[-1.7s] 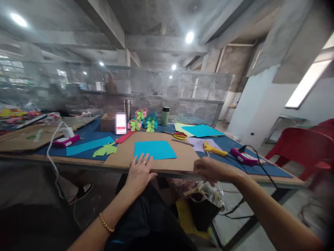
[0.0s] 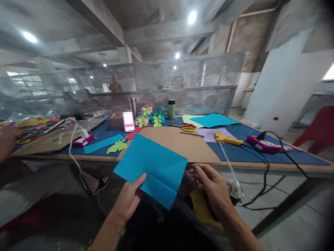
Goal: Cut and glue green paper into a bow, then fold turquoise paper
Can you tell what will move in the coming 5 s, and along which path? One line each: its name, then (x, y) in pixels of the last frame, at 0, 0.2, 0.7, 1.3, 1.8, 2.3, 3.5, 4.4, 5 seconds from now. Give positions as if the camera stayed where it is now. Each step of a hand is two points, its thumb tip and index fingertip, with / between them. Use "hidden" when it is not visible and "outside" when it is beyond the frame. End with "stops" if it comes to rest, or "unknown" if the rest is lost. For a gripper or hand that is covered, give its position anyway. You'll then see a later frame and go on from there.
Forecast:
turquoise paper sheet: (152, 169) (161, 193) (157, 178) (164, 147) (164, 146) (165, 147) stops
left hand: (146, 173)/(146, 164) (149, 182)/(152, 169) (156, 161)/(158, 156) (152, 162)/(155, 155) (149, 154)/(151, 155) (149, 149)/(149, 143) (145, 150)/(146, 144) (145, 150)/(148, 149) (149, 148)/(153, 150)
right hand: (194, 165)/(190, 167) (194, 164)/(187, 156) (178, 164)/(169, 159) (185, 155)/(181, 155) (188, 154)/(188, 158) (182, 150)/(183, 146) (184, 147)/(177, 145) stops

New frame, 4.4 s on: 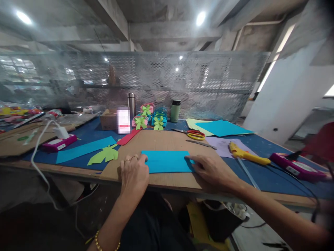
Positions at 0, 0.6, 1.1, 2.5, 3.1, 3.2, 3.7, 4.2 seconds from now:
left hand: (141, 163)/(146, 160) (148, 160)/(152, 163) (155, 164)/(171, 161) (156, 165)/(171, 161) (168, 176)/(160, 160) (175, 182)/(160, 163) (175, 188)/(160, 162) (173, 188)/(159, 163)
right hand: (194, 163)/(185, 157) (193, 166)/(185, 158) (195, 163)/(189, 159) (190, 197)/(180, 169) (182, 185)/(179, 169) (180, 185)/(178, 163) (175, 189)/(175, 163) (177, 190)/(175, 163)

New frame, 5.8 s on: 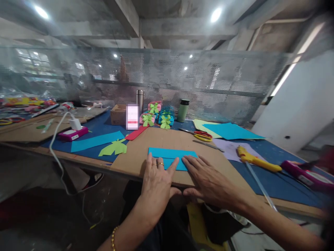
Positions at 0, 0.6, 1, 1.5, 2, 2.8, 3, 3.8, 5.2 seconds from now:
left hand: (179, 190)/(176, 157) (178, 192)/(174, 160) (177, 193)/(174, 160) (177, 192)/(173, 161) (178, 192)/(174, 160) (179, 192)/(173, 160) (178, 192)/(174, 159) (185, 169)/(183, 166) (142, 166)/(141, 168)
right hand: (182, 193)/(182, 161) (202, 177)/(201, 153) (185, 203)/(186, 169) (191, 187)/(192, 171) (200, 160)/(213, 172) (198, 163)/(209, 169) (181, 165)/(191, 169) stops

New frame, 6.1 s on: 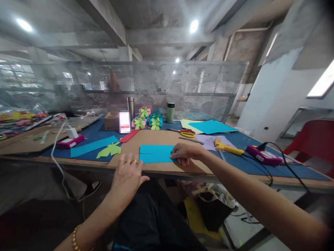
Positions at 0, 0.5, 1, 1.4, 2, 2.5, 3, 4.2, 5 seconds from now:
left hand: (149, 175)/(145, 161) (171, 175)/(169, 159) (171, 173)/(169, 160) (172, 166)/(169, 162) (169, 160)/(169, 160) (153, 160)/(152, 161) (166, 159)/(162, 162) (168, 157)/(167, 151) (167, 156)/(168, 150)
right hand: (168, 159)/(175, 160) (168, 163)/(175, 162) (184, 159)/(192, 160) (169, 165)/(181, 162) (173, 163)/(181, 162) (174, 163)/(182, 162) (174, 163)/(182, 163) (173, 164)/(181, 164) (167, 163)/(166, 152)

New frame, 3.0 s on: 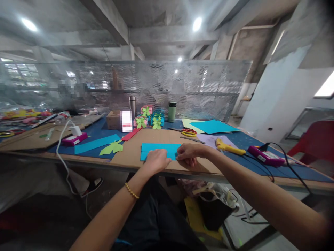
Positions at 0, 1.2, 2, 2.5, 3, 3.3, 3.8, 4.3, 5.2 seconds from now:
left hand: (167, 157)/(163, 160) (169, 156)/(168, 149) (168, 155)/(169, 148) (168, 155)/(169, 148) (167, 155)/(164, 147) (154, 160)/(149, 151) (175, 161)/(167, 148) (160, 167)/(154, 152) (161, 167)/(153, 152)
right hand: (175, 161)/(183, 161) (174, 162)/(182, 162) (168, 161)/(167, 150) (174, 160)/(174, 148) (168, 176)/(171, 153) (171, 175)/(170, 154) stops

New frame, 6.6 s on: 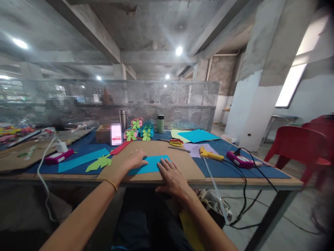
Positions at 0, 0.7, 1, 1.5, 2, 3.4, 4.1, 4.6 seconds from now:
turquoise paper sheet: (151, 165) (150, 162) (159, 173) (154, 190) (156, 201) (153, 212) (150, 215) (149, 216)
left hand: (147, 162)/(147, 156) (149, 160)/(146, 161) (156, 167)/(156, 166) (154, 164)/(153, 171) (158, 165)/(153, 171) (154, 166)/(149, 174) (155, 169)/(152, 177) (152, 167)/(150, 176)
right hand: (157, 192)/(157, 163) (164, 165)/(165, 154) (169, 163)/(169, 172) (164, 167)/(160, 168) (161, 168)/(160, 169) (159, 169)/(158, 171) (157, 165)/(157, 172) (155, 169)/(160, 175)

